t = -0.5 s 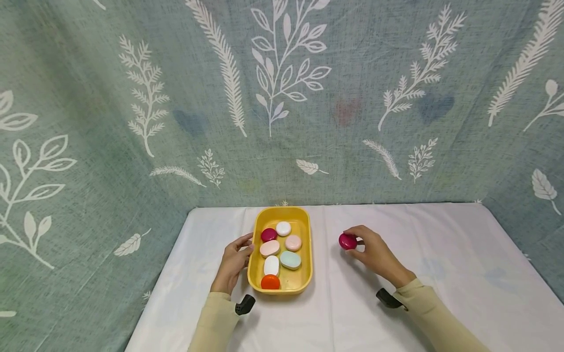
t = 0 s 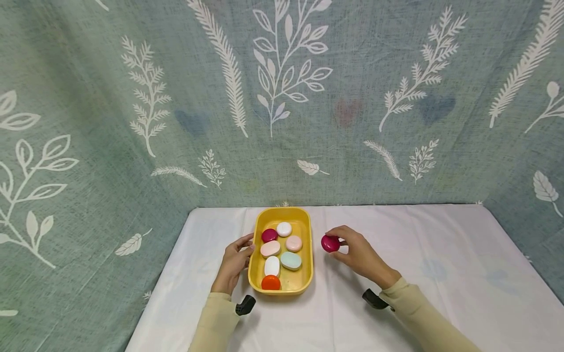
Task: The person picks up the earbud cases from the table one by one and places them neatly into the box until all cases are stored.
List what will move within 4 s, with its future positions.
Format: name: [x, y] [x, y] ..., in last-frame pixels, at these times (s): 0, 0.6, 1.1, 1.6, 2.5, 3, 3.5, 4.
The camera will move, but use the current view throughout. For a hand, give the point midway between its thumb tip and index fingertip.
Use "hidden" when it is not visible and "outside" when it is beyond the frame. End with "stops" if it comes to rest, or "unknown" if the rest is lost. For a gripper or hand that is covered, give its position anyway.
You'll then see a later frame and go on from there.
round magenta earbud case: [330, 243] [306, 247] [292, 254] [288, 262] [288, 270] [296, 280] stops
right hand: [322, 247] [296, 252] [282, 260] [280, 267] [280, 276] [285, 268] [314, 247] [351, 246]

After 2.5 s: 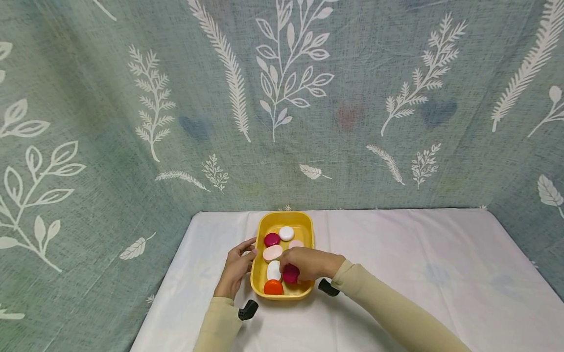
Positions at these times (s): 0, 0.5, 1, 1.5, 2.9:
round magenta earbud case: [291, 274] [298, 284] stops
right hand: [283, 280] [287, 272] [317, 251] [353, 250] [391, 256]

